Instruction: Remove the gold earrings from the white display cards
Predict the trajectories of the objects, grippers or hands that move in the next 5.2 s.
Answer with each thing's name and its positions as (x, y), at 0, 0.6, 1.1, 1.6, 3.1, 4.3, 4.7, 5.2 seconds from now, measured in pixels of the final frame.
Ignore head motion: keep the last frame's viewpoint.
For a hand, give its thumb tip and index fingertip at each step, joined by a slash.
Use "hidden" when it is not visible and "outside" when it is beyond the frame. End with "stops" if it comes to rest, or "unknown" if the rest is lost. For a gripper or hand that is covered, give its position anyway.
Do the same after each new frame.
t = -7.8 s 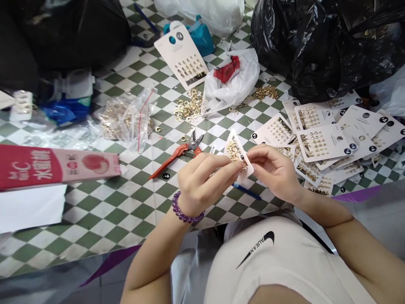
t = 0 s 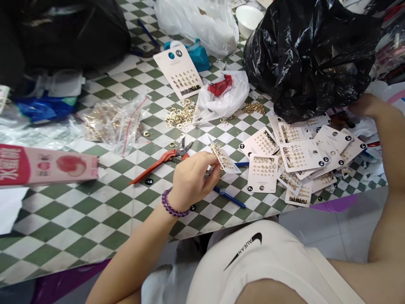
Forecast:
white display card with gold earrings: (223, 156) (225, 157) (222, 157) (223, 160) (222, 158) (227, 165) stops
left hand: (216, 165)/(219, 164) (218, 164)/(220, 165) (216, 164)/(217, 166) (217, 164)/(217, 166) (217, 162)/(217, 163) (224, 173)/(226, 176) stops

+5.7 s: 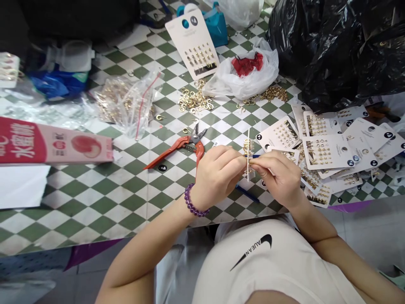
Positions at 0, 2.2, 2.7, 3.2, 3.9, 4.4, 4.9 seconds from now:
white display card with gold earrings: (249, 155) (253, 162) (253, 161) (253, 162) (263, 166) (251, 152) (252, 156)
left hand: (243, 163)/(248, 169) (244, 169)/(250, 172) (244, 170)/(250, 173) (245, 170)/(250, 173) (255, 174)/(250, 175) (248, 164)/(248, 167) (253, 172)/(252, 171)

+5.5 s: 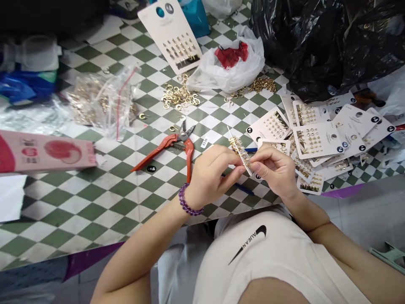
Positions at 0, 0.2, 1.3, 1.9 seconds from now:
white display card with gold earrings: (240, 151) (240, 152) (230, 159) (235, 165)
left hand: (244, 166)/(242, 166) (243, 165)/(242, 166) (223, 156)/(225, 159) (232, 163)/(231, 170)
right hand: (249, 165)/(249, 164) (249, 166)/(248, 166) (259, 157)/(259, 160) (257, 156)/(259, 160)

